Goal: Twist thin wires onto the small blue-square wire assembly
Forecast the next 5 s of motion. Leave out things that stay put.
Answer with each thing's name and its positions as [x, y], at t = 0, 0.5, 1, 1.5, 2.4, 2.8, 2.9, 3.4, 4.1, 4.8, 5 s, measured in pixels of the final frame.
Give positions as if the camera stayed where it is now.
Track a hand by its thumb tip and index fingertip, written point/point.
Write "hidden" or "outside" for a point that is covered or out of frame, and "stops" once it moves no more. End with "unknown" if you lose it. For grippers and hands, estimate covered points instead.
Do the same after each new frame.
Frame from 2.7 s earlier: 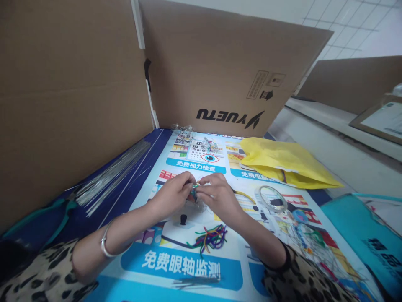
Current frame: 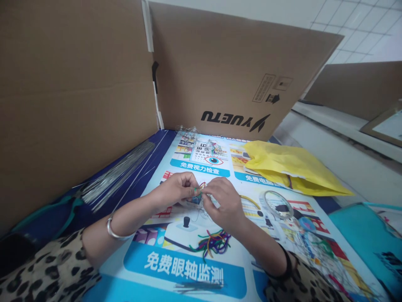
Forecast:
silver wire assembly with colored twists: [200, 200] [200, 200] [204, 207] [208, 209] [207, 204] [206, 206] [205, 205] [205, 207] [202, 214] [203, 210] [203, 210]
left hand: [203, 192]/[195, 191] [201, 191]/[193, 188] [194, 193]/[198, 194] [196, 195]/[198, 199] [200, 192]/[194, 200] [202, 191]/[201, 199] [201, 187]/[199, 197] [200, 192]/[201, 195] [193, 193]/[200, 198] stops
right hand: [206, 195]/[201, 195] [203, 198]/[197, 197] [208, 191]/[201, 189] [206, 193]/[197, 193] [216, 190]/[211, 192] [215, 193]/[211, 196] [214, 193]/[209, 195] [211, 196]/[208, 198] [207, 197]/[205, 201] [209, 194]/[204, 197] [208, 195]/[203, 191]

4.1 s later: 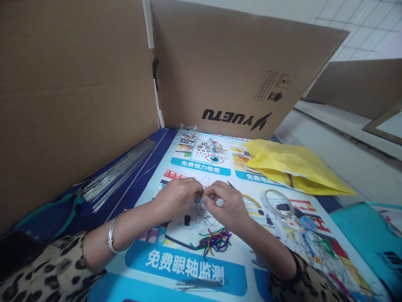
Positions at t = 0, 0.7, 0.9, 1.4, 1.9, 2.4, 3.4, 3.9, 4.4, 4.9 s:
silver wire assembly with colored twists: [203, 212] [203, 208] [203, 208] [203, 209] [203, 210] [207, 210] [203, 198] [203, 197] [208, 200] [208, 198]
left hand: [194, 191]/[201, 196] [195, 192]/[200, 197] [194, 192]/[199, 196] [199, 192]/[198, 193] [195, 192]/[198, 192] [196, 190]/[198, 197] [186, 181]/[192, 185] [191, 183]/[194, 186] [204, 194]/[202, 195] [201, 196]/[200, 194]
right hand: [208, 196]/[206, 199] [210, 193]/[205, 195] [209, 194]/[204, 190] [208, 194]/[205, 197] [207, 195]/[204, 199] [209, 190]/[201, 189] [219, 189]/[215, 190] [214, 184]/[213, 184] [209, 181]/[208, 181] [223, 212]/[225, 214]

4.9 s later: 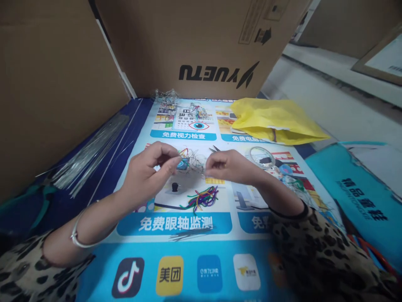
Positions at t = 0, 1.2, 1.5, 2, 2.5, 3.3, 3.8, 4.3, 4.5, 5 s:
short purple wire: hidden [221, 179] [218, 178] [210, 183] [204, 192] [209, 160] [212, 169] [202, 163] [201, 157] [205, 149]
left hand: [179, 161]/[178, 160] [202, 216]/[211, 206] [201, 220]/[211, 212] [194, 206]/[199, 201] [195, 208]/[196, 214] [193, 205]/[193, 210] [194, 196]/[194, 177] [198, 203]/[195, 176] [197, 207]/[194, 175] [192, 201]/[189, 168]
right hand: [207, 173]/[210, 175] [224, 180]/[225, 180] [216, 174]/[218, 174] [210, 186]/[211, 185] [207, 198]/[209, 197] [212, 166]/[211, 163] [207, 176]/[202, 171] [199, 170]/[199, 174] [198, 164]/[199, 168] [200, 157]/[200, 162]

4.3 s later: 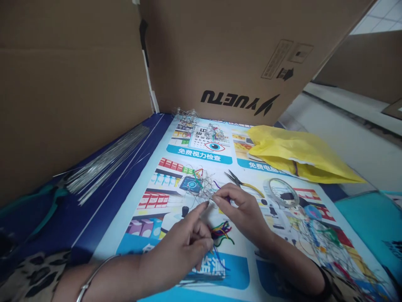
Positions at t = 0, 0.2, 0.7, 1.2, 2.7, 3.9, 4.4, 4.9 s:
silver wire assembly with colored twists: [207, 188] [209, 185] [208, 182] [206, 179] [207, 183] [210, 185] [210, 185] [208, 191]
short purple wire: [220, 190] [220, 184] [225, 175] [224, 175] hidden hidden hidden hidden
left hand: [213, 240]/[209, 203] [211, 244]/[210, 202] [206, 236]/[205, 193] [207, 232]/[204, 187] [209, 237]/[209, 191] [204, 221]/[205, 192] [202, 210]/[201, 196] [184, 201]/[184, 199]
right hand: [216, 197]/[215, 203] [216, 191]/[216, 196] [220, 184]/[217, 188] [220, 183]/[218, 188] [219, 185]/[218, 189] [220, 186]/[218, 190] [222, 186]/[220, 190] [217, 194]/[217, 197]

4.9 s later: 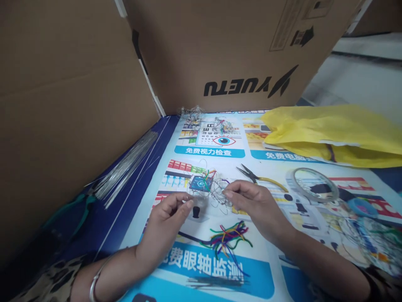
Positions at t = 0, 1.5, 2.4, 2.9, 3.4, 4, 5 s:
silver wire assembly with colored twists: [217, 190] [218, 187] [222, 177] [222, 177] [221, 176] [227, 175] [228, 178]
left hand: [191, 202]/[192, 201] [191, 190]/[188, 195] [205, 190]/[208, 189] [207, 194]/[214, 192] [208, 199]/[216, 187] [204, 202]/[216, 192] [206, 204]/[213, 189]
right hand: [225, 193]/[226, 197] [227, 190]/[228, 194] [242, 173]/[242, 178] [241, 173]/[242, 177] [242, 172]/[241, 176] [246, 170]/[247, 172] [250, 174]/[247, 178]

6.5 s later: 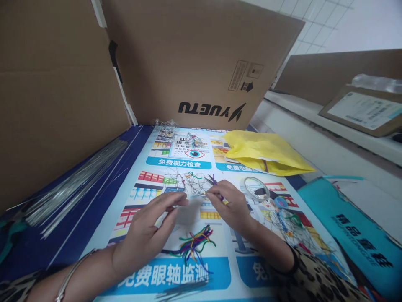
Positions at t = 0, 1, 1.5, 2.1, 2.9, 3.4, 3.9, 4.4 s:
left hand: [176, 211]/[187, 196] [171, 210]/[183, 202] stops
right hand: [209, 194]/[208, 197] [213, 191]/[211, 195] [212, 192]/[210, 196] [213, 192]/[208, 190] stops

